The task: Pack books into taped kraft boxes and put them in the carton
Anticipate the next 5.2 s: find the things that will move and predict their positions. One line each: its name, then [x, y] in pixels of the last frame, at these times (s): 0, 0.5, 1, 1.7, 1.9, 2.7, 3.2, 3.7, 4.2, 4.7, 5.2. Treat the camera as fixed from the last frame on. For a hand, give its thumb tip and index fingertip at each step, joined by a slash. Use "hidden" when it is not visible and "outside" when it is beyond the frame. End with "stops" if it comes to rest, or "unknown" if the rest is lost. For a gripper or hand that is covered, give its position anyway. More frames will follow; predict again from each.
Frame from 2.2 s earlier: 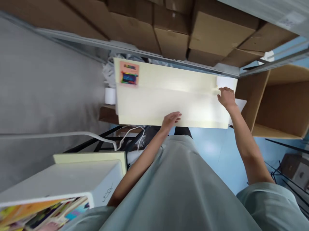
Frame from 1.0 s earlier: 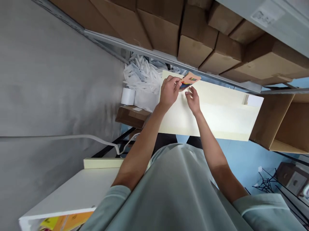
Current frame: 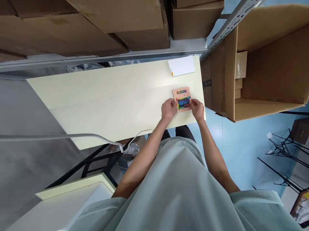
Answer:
small pink book: [182, 99] [183, 99] [183, 99] [180, 99] [178, 96] [172, 101] [168, 104] stops
long translucent foam sheet: [126, 111] [126, 111] [127, 113] [122, 118] [120, 119] [113, 118] [104, 120] stops
yellow and black utility knife: hidden hidden hidden hidden hidden hidden hidden hidden outside [164, 98] [162, 95]
left hand: [176, 102]/[176, 104] [177, 102]/[176, 102] [177, 102]/[176, 103] [180, 104]/[180, 102] [179, 104]/[180, 105] [164, 107]/[165, 106] [131, 55]/[131, 40] unknown
right hand: [190, 101]/[188, 101] [194, 101]/[193, 100] [195, 101]/[193, 102] [188, 106]/[186, 107] [180, 109]/[179, 109] [172, 115]/[168, 109] [151, 37]/[143, 17] unknown

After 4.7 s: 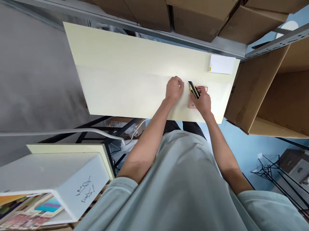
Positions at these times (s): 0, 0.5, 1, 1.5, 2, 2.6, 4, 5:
yellow and black utility knife: [194, 90] [192, 87] [190, 87] [189, 97] [187, 112] [199, 118] hidden hidden
left hand: [182, 82]/[182, 83] [183, 79]/[182, 80] [186, 77]/[181, 78] [184, 78]/[182, 80] [183, 78]/[181, 81] [185, 78]/[184, 86] [182, 106]/[184, 102] [198, 105]/[196, 91]
right hand: [192, 94]/[195, 88] [190, 88]/[192, 83] [187, 88]/[189, 83] [190, 101]/[191, 95] [190, 118]/[188, 113] [199, 122]/[201, 119] [224, 102]/[226, 99] [225, 106]/[226, 110]

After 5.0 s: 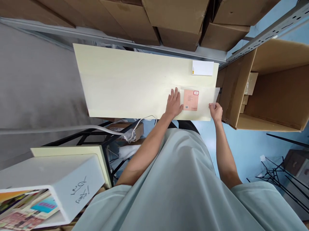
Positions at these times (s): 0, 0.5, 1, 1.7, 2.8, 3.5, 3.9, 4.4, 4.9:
small pink book: [191, 100] [194, 101] [193, 101] [195, 100] [188, 101] [89, 98] [61, 101] [39, 108] [6, 97]
short translucent foam piece: [199, 102] [203, 103] [200, 102] [195, 98] [187, 100] [73, 105] [42, 108] [20, 117] outside
left hand: [185, 104]/[182, 92] [181, 100]/[182, 90] [190, 105]/[188, 98] unknown
right hand: [210, 104]/[211, 107] [216, 104]/[217, 110] [213, 101]/[212, 105] [192, 103]/[190, 104] [188, 99]/[192, 100] [43, 111]/[68, 98] outside/[47, 106] outside/[18, 108] outside/[9, 103]

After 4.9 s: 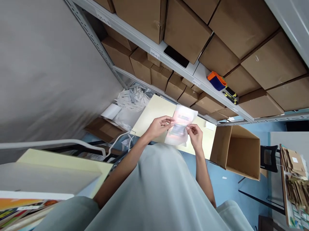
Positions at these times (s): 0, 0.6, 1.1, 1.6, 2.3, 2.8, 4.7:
small pink book: [181, 124] [180, 124] [170, 122] [157, 107] stops
short translucent foam piece: [180, 126] [178, 127] [170, 123] [157, 107] stops
left hand: [174, 124]/[173, 122] [176, 122]/[173, 127] [163, 124]/[167, 122] [151, 110]/[153, 106] [140, 120]/[141, 116] [94, 206]/[95, 197] unknown
right hand: [188, 127]/[188, 127] [186, 126]/[185, 132] [174, 125]/[174, 123] [159, 108]/[160, 108] [163, 118]/[165, 116] [134, 167]/[135, 159] unknown

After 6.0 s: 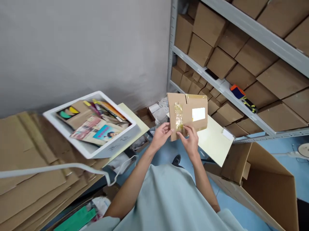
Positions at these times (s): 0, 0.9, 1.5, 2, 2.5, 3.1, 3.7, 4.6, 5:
flattened kraft box with white label: [188, 114] [219, 101] [216, 96] [223, 101] [227, 103] [223, 105] [210, 116] [203, 127] [204, 127]
strip of yellowish clear tape: [179, 117] [212, 104] [212, 101] [218, 103] [221, 105] [217, 106] [206, 115] [195, 124] [196, 124]
left hand: [175, 130]/[172, 126] [208, 110]/[206, 109] [208, 105]/[206, 106] [215, 108]/[212, 108] [219, 111]/[216, 110] [215, 111]/[212, 112] [203, 117]/[200, 119] [191, 127]/[192, 126] [191, 128]/[192, 125]
right hand: [178, 132]/[181, 126] [207, 114]/[206, 114] [207, 108]/[206, 109] [215, 111]/[213, 112] [218, 113]/[216, 114] [215, 113]/[213, 114] [203, 120]/[203, 121] [194, 128]/[192, 128] [197, 128]/[195, 128]

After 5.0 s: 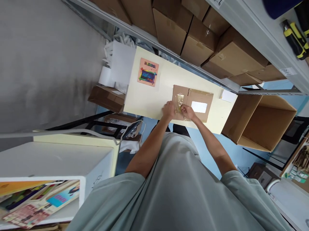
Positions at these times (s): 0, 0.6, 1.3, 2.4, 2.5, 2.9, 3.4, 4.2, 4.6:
flattened kraft box with white label: [192, 104] [192, 105] [193, 109] [194, 110] stops
strip of yellowish clear tape: [179, 103] [178, 103] [188, 102] [214, 104] [215, 105] [210, 113] [194, 116] [156, 105] [32, 23]
left hand: [174, 111]/[174, 105] [175, 110]/[174, 106] [176, 109]/[175, 106] [192, 111]/[190, 100] [193, 109]/[192, 99] [206, 115]/[205, 115] [187, 117]/[188, 111] [145, 106]/[145, 105] [58, 45]/[16, 20]
right hand: [182, 110]/[180, 111] [177, 114]/[179, 109] [195, 105]/[195, 110] [222, 106]/[219, 105] [221, 108]/[218, 107] [211, 115]/[210, 113] [195, 116]/[194, 114] [165, 119]/[165, 108] [65, 80]/[66, 49]

